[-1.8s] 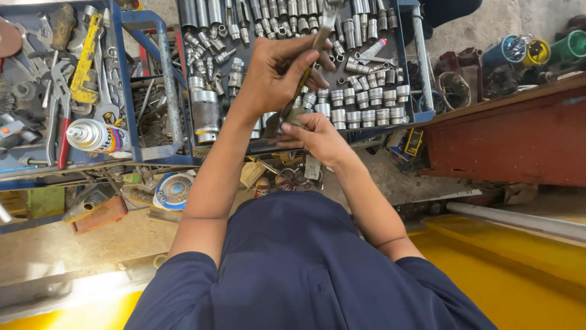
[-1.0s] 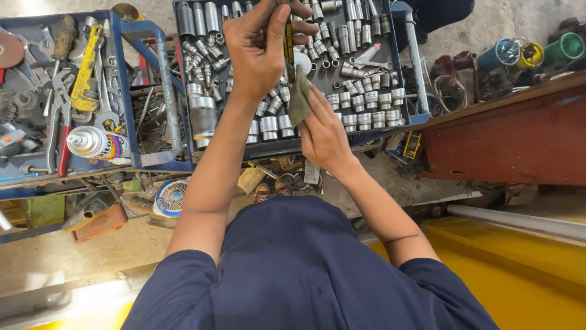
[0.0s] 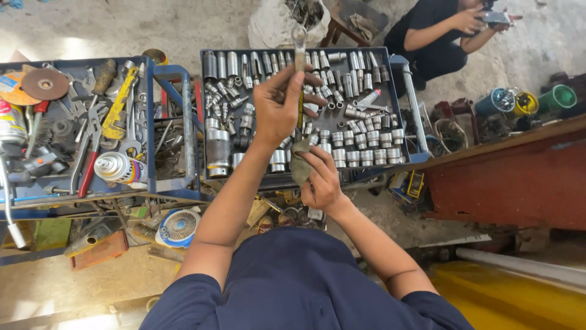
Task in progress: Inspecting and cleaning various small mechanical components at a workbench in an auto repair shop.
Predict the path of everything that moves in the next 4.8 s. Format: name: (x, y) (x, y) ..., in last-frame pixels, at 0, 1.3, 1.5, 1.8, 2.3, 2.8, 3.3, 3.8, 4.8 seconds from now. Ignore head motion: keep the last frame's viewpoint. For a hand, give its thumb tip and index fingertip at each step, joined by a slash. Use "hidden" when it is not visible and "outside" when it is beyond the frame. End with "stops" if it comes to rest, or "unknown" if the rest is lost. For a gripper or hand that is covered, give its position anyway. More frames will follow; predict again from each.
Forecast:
long ring wrench with black and yellow label: (300, 96) (201, 117) (173, 140) (156, 168) (149, 159) (148, 153) (146, 154) (144, 160) (179, 153)
olive green rag: (300, 161) (247, 175) (229, 191) (222, 204) (218, 196) (227, 184) (220, 190) (235, 172) (237, 181)
left hand: (298, 74)/(309, 63) (182, 94)/(189, 79) (147, 121)/(150, 104) (123, 155)/(123, 136) (116, 144)/(116, 124) (115, 136)/(113, 115) (113, 140)/(106, 118) (101, 158)/(87, 136) (147, 144)/(168, 129)
right hand: (305, 175)/(304, 163) (258, 182)/(254, 176) (242, 194)/(231, 191) (233, 206)/(219, 205) (231, 197)/(220, 194) (230, 188)/(220, 185) (229, 193)/(217, 188) (232, 183)/(234, 180) (238, 191)/(231, 190)

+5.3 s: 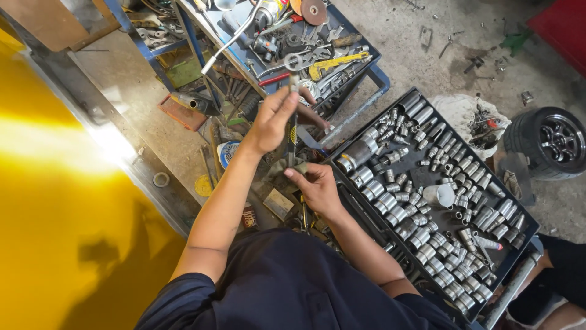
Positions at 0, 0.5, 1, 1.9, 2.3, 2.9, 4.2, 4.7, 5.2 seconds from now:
long ring wrench with black and yellow label: (293, 121) (317, 95) (365, 113) (346, 140) (345, 145) (344, 137) (303, 177) (315, 167) (308, 165)
olive green rag: (288, 169) (322, 149) (309, 143) (318, 158) (311, 148) (318, 158) (321, 133) (348, 129) (341, 133)
left hand: (296, 97)/(314, 106) (311, 136)/(314, 121) (304, 152)/(300, 136) (295, 165)/(291, 151) (295, 164)/(288, 144) (295, 170)/(296, 161) (281, 185)/(271, 202) (296, 185)/(309, 192) (279, 182)/(288, 194)
right hand: (288, 173)/(284, 171) (311, 152)/(309, 150) (309, 150)/(310, 139) (303, 163)/(306, 152) (308, 158)/(308, 148) (319, 161)/(333, 165) (356, 142)/(323, 126) (353, 141)/(354, 127) (342, 150)/(342, 136)

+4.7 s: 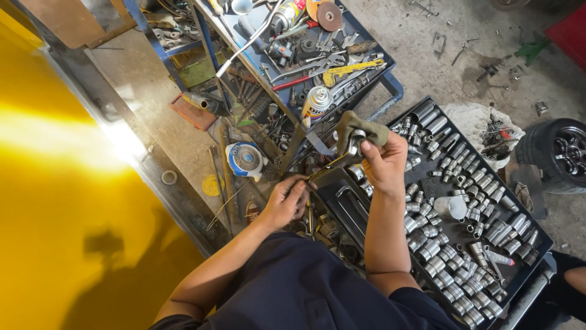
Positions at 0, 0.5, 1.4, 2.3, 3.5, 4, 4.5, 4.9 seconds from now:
long ring wrench with black and yellow label: (325, 169) (317, 166) (339, 143) (455, 224) (422, 204) stops
olive green rag: (359, 131) (352, 135) (370, 120) (497, 254) (438, 237) (464, 239) (457, 215) (494, 214)
left hand: (305, 185)/(318, 193) (288, 182)/(296, 194) (311, 164)/(313, 165) (417, 204)/(415, 202) (411, 181)/(411, 177) (449, 198)/(455, 185) (447, 205)/(449, 205) (473, 204)/(499, 202)
right hand: (365, 144)/(365, 130) (352, 152)/(353, 138) (380, 119)/(377, 113) (515, 257)/(515, 251) (440, 230)/(449, 237) (462, 232)/(468, 235) (451, 213)/(460, 211) (489, 206)/(500, 210)

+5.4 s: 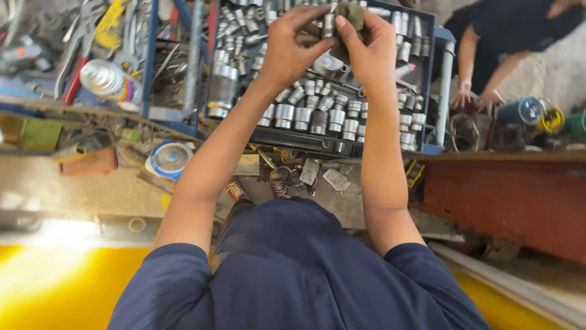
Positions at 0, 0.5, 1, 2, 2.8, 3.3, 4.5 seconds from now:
olive green rag: (349, 27) (114, 115) (37, 266) (24, 329) outside (35, 321) (39, 308)
small chrome socket: (329, 25) (103, 136) (50, 268) outside outside outside (47, 318)
left hand: (332, 42)/(330, 9) (128, 144)/(82, 124) (74, 269)/(34, 269) (75, 319)/(42, 326) outside outside (72, 325)/(48, 318)
right hand: (338, 22)/(337, 20) (127, 126)/(103, 111) (96, 256)/(42, 274) (99, 301)/outside (109, 301)/outside (102, 298)/outside (99, 287)/(41, 314)

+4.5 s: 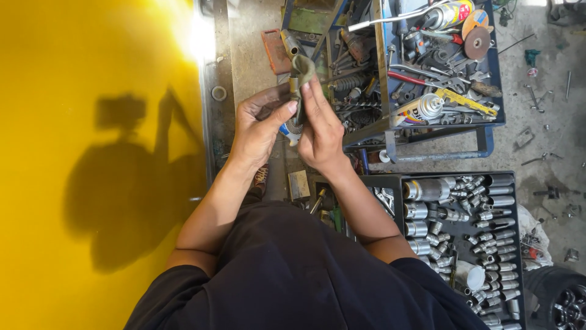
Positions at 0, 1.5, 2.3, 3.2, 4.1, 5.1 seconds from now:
olive green rag: (302, 78) (326, 77) (341, 40) (344, 34) (346, 48) (351, 52)
left hand: (293, 108)/(293, 87) (324, 92)/(330, 97) (334, 56)/(339, 61) (334, 52)/(341, 51) (336, 60)/(339, 59) (342, 67)/(347, 66)
right hand: (314, 115)/(306, 83) (321, 104)/(338, 64) (340, 76)/(351, 37) (341, 62)/(350, 29) (349, 67)/(355, 41) (354, 68)/(367, 41)

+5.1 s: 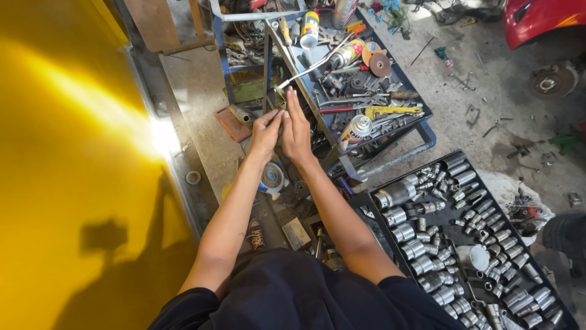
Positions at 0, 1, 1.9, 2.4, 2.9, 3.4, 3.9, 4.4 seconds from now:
olive green rag: (280, 101) (281, 107) (283, 104) (286, 103) (322, 102) (411, 143) (471, 264) (468, 272)
small chrome socket: hidden hidden (286, 114) (288, 110) (317, 109) (405, 149) (474, 248) (464, 256)
left hand: (281, 113)/(285, 111) (285, 114)/(288, 112) (283, 109)/(287, 108) (288, 108)/(290, 105) (314, 107)/(317, 106) (402, 146)/(404, 146) (466, 246)/(464, 241) (456, 257)/(461, 251)
right hand: (287, 113)/(290, 89) (295, 128)/(290, 95) (294, 124)/(288, 95) (291, 124)/(295, 101) (314, 119)/(326, 101) (398, 156)/(419, 148) (464, 254)/(494, 258) (457, 263)/(472, 261)

